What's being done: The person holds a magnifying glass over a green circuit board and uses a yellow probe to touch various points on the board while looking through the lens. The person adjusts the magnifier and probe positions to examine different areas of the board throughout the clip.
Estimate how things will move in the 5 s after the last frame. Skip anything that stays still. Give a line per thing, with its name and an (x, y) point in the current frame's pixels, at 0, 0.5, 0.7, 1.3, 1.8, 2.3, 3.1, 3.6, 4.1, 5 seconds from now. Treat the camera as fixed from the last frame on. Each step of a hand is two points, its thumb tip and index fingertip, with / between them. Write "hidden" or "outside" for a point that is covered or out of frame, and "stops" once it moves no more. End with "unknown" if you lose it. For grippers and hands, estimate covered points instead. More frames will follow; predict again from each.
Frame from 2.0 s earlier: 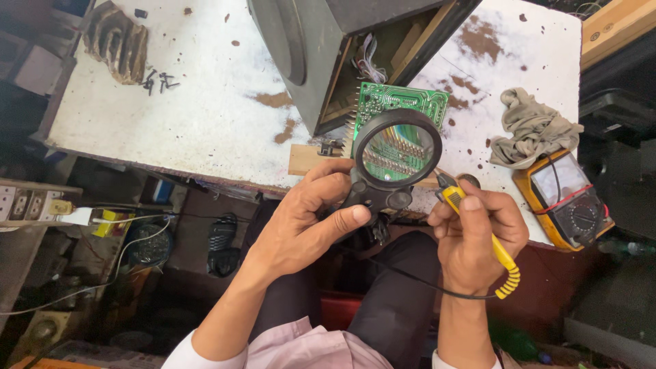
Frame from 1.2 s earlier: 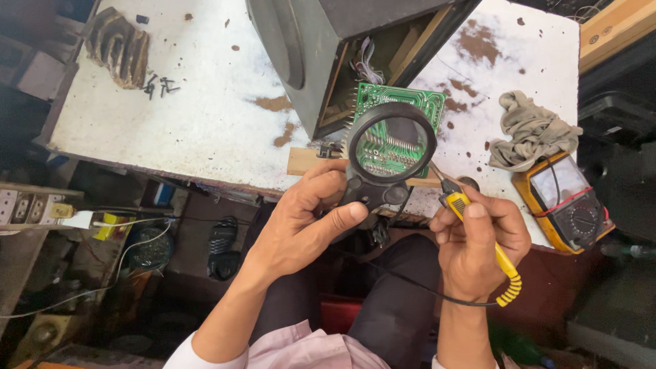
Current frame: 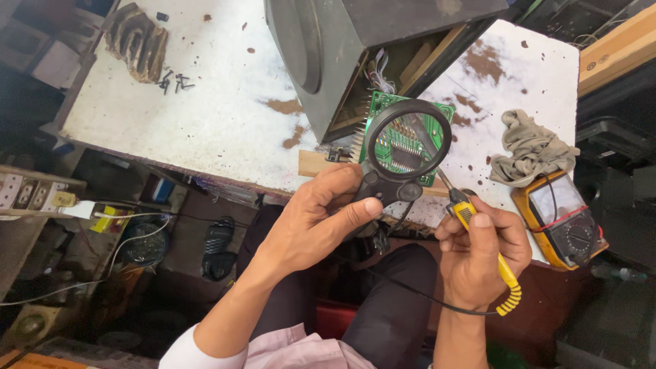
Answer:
black magnifying glass: (402, 154) (399, 163) (394, 169) (397, 169) (395, 171) (395, 170) (395, 170) (394, 171) stops
yellow-handled soldering iron probe: (466, 215) (469, 217) (467, 221) (462, 221) (448, 214) (446, 211) (446, 211) (462, 213) (447, 212) (460, 220)
left hand: (379, 207)/(350, 208) (372, 213)/(355, 204) (370, 218)/(362, 208) (373, 216)/(366, 208) (371, 217)/(361, 208) (370, 217)/(366, 204) (369, 218)/(363, 207) (369, 218)/(367, 203) (369, 217)/(367, 207) (368, 222)/(358, 210)
right hand: (483, 217)/(476, 206) (486, 221)/(477, 213) (484, 224)/(476, 216) (478, 225)/(474, 212) (461, 214)/(456, 203) (457, 212)/(455, 200) (457, 212)/(455, 200) (475, 215)/(468, 208) (459, 213)/(455, 201) (476, 222)/(467, 214)

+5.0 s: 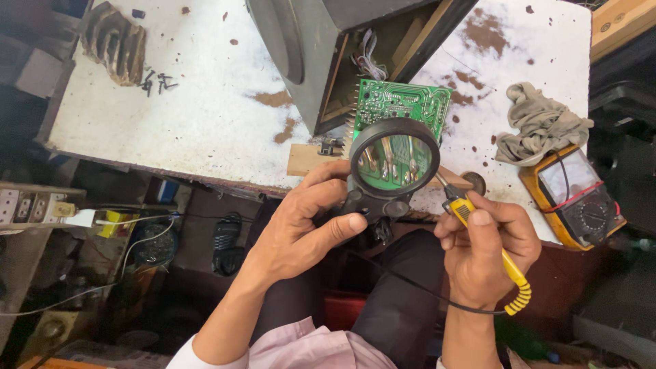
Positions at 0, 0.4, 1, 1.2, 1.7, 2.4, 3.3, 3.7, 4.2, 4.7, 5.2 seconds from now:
black magnifying glass: (390, 170) (389, 171) (388, 165) (386, 166) (362, 159) (444, 181) (432, 181) (401, 179) (400, 170) (404, 166) (430, 165)
yellow-handled soldering iron probe: (464, 212) (461, 216) (470, 220) (475, 223) (478, 232) (596, 255) (566, 280) (537, 281) (520, 258) (516, 250) (562, 263)
left hand: (363, 223)/(353, 209) (365, 223)/(353, 209) (365, 218)/(362, 205) (362, 220)/(360, 202) (336, 212)/(328, 199) (430, 238)/(398, 238) (413, 236)/(385, 236) (396, 239)/(388, 217) (392, 232)/(389, 206) (396, 227)/(390, 201) (408, 220)/(385, 216)
right hand: (482, 215)/(472, 206) (478, 219)/(468, 210) (487, 225)/(479, 214) (495, 228)/(485, 219) (498, 241)/(489, 228) (619, 267)/(597, 254) (585, 284)/(585, 282) (549, 283)/(548, 277) (529, 258)/(527, 252) (526, 253)/(524, 247) (584, 270)/(568, 264)

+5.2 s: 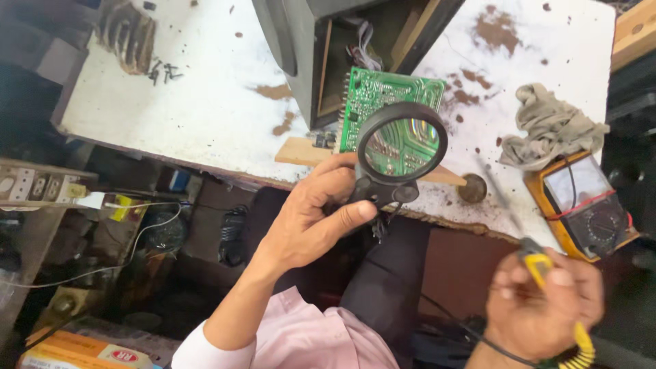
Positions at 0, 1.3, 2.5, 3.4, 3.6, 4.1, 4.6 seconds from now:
black magnifying glass: (397, 156) (391, 159) (388, 158) (383, 157) stops
yellow-handled soldering iron probe: (538, 266) (449, 208) (449, 208) (448, 205) (448, 206) (473, 207) (462, 202)
left hand: (370, 209)/(351, 205) (365, 211)/(342, 206) (362, 209)/(346, 204) (358, 209)/(344, 201) (356, 208)/(343, 199) (357, 210)/(341, 198) (351, 209)/(337, 199)
right hand: (559, 274)/(545, 268) (465, 210)/(461, 200) (465, 210)/(460, 201) (464, 207)/(460, 200) (465, 208)/(460, 201) (479, 215)/(483, 204) (454, 223)/(459, 206)

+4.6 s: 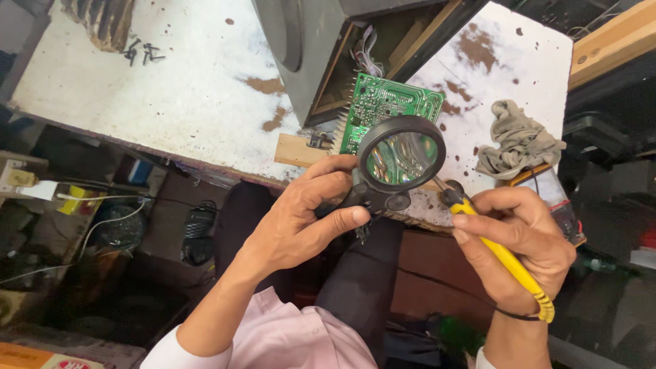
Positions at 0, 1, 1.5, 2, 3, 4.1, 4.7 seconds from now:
black magnifying glass: (395, 165) (392, 164) (392, 165) (377, 168) (374, 165) (393, 171) (394, 170)
yellow-handled soldering iron probe: (466, 212) (459, 207) (479, 209) (537, 262) (488, 250) (466, 209) (467, 208)
left hand: (366, 215)/(347, 205) (364, 216)/(344, 204) (363, 215)/(340, 206) (353, 223)/(351, 206) (360, 221)/(357, 198) stops
right hand: (457, 231)/(466, 216) (449, 223)/(458, 208) (472, 226)/(482, 213) (555, 264)/(549, 261) (495, 252)/(494, 246) (465, 219)/(470, 206) (466, 219)/(471, 206)

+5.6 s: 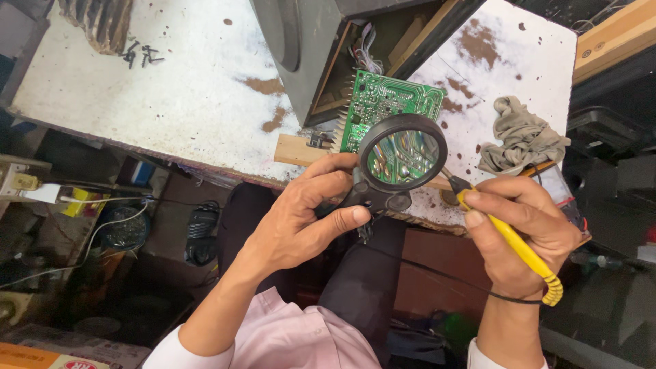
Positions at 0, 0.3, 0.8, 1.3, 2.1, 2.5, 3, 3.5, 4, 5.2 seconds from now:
black magnifying glass: (396, 164) (394, 164) (396, 166) (397, 171) (396, 181) (373, 182) (377, 182) (396, 175) stops
yellow-handled soldering iron probe: (470, 201) (468, 203) (493, 211) (515, 255) (454, 257) (512, 266) (492, 245) (543, 265) (458, 217) (457, 214)
left hand: (366, 215)/(349, 201) (366, 214)/(350, 200) (367, 217)/(349, 203) (373, 222)/(358, 205) (371, 230)/(361, 214) (358, 233)/(357, 211) (360, 233)/(356, 210) (366, 227)/(354, 209) stops
right hand: (468, 212)/(474, 199) (467, 215)/(473, 202) (497, 223)/(499, 208) (535, 256)/(516, 256) (468, 258)/(458, 250) (524, 271)/(522, 267) (501, 249)/(499, 243) (546, 267)/(555, 261) (457, 227)/(465, 213) (456, 224)/(463, 206)

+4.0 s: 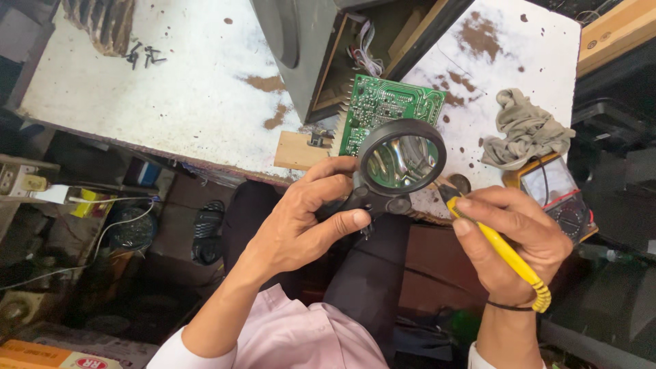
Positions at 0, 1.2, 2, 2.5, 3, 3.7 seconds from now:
black magnifying glass: (395, 168) (396, 167) (394, 168) (406, 148) (402, 145) (405, 164)
yellow-handled soldering iron probe: (460, 208) (459, 205) (459, 207) hidden hidden (521, 223)
left hand: (366, 221)/(354, 203) (368, 219)/(353, 205) (367, 219)/(352, 205) (371, 208)/(360, 190) (375, 204)/(360, 187) (376, 217)/(370, 191)

